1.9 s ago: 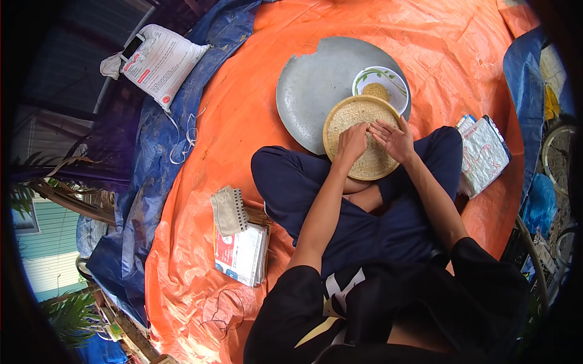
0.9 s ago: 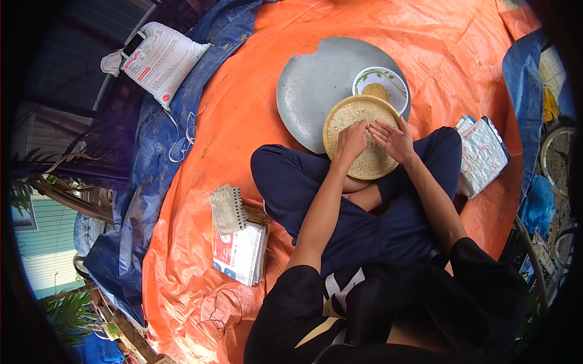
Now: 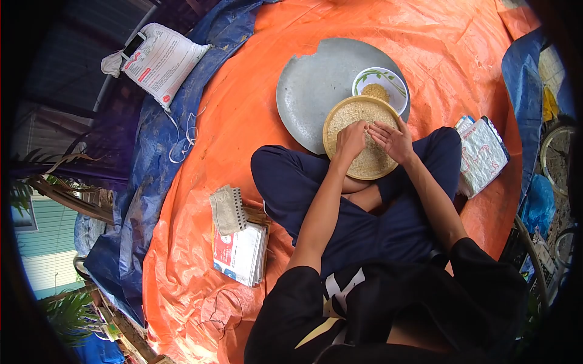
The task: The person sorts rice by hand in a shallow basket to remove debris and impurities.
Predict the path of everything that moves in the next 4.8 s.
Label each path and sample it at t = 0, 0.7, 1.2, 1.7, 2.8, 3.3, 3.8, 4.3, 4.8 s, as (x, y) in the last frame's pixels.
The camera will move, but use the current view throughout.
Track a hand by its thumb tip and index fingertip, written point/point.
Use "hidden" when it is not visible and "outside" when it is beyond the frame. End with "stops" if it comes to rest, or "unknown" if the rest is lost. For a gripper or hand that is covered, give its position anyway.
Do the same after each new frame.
left hand: (363, 132)/(364, 127) (376, 130)/(379, 125) (381, 132)/(382, 125) (371, 125)/(371, 115) (383, 133)/(377, 124) (350, 131)/(347, 130) (352, 134)/(348, 134) (354, 136)/(349, 135) (350, 133)/(349, 134)
right hand: (400, 116)/(374, 123) (393, 121)/(371, 130) (388, 123)/(368, 132) (391, 120)/(365, 129) (395, 119)/(368, 125) unknown

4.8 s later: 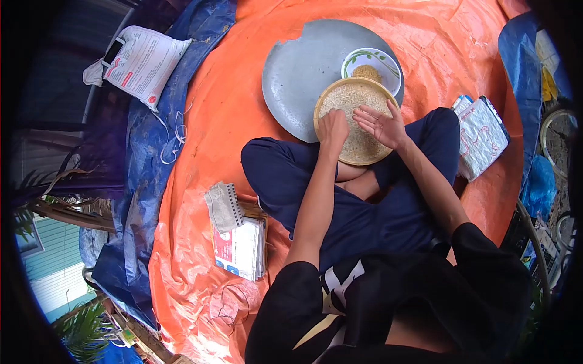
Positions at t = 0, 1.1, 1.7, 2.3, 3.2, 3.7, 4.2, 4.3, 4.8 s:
left hand: (342, 119)/(340, 120) (368, 115)/(365, 110) (354, 110)/(351, 108) (340, 114)/(338, 112) (351, 119)/(348, 120) (355, 127)/(351, 125) (342, 116)/(342, 110) stops
right hand: (388, 98)/(359, 107) (391, 101)/(364, 106) (393, 99)/(367, 102) stops

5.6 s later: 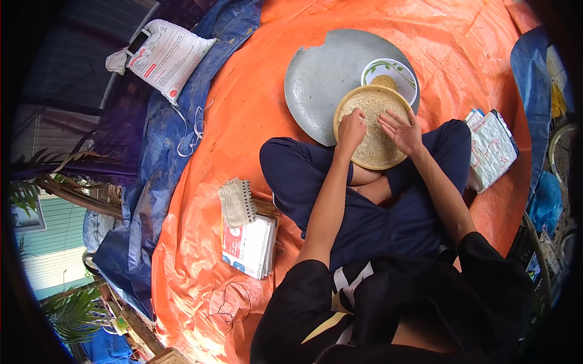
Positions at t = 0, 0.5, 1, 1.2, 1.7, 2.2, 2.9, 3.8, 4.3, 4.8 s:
left hand: (360, 122)/(361, 117) (365, 126)/(360, 119) (364, 124)/(361, 120) (361, 123)/(361, 120) (370, 119)/(370, 119) (370, 117)/(373, 116) (365, 126)/(362, 124) (378, 121)/(375, 122) (372, 116)/(370, 114) (369, 122)/(369, 118)

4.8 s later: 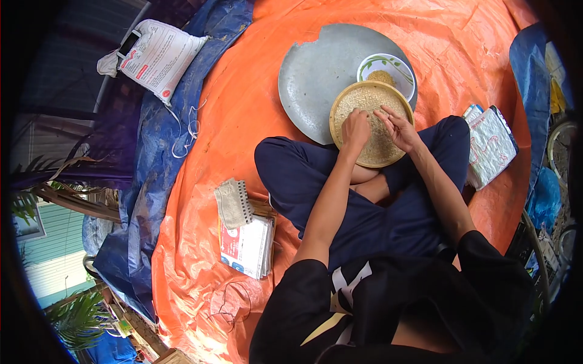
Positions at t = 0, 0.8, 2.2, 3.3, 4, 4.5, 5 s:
left hand: (366, 119)/(365, 116) (361, 120)/(360, 118) (372, 121)/(372, 117) (365, 120)/(359, 114) (371, 129)/(370, 131) (357, 115)/(353, 110) (335, 120)/(330, 117)
right hand: (391, 116)/(382, 106) (397, 118)/(385, 105) (401, 110)/(382, 109) (404, 107)/(384, 108) stops

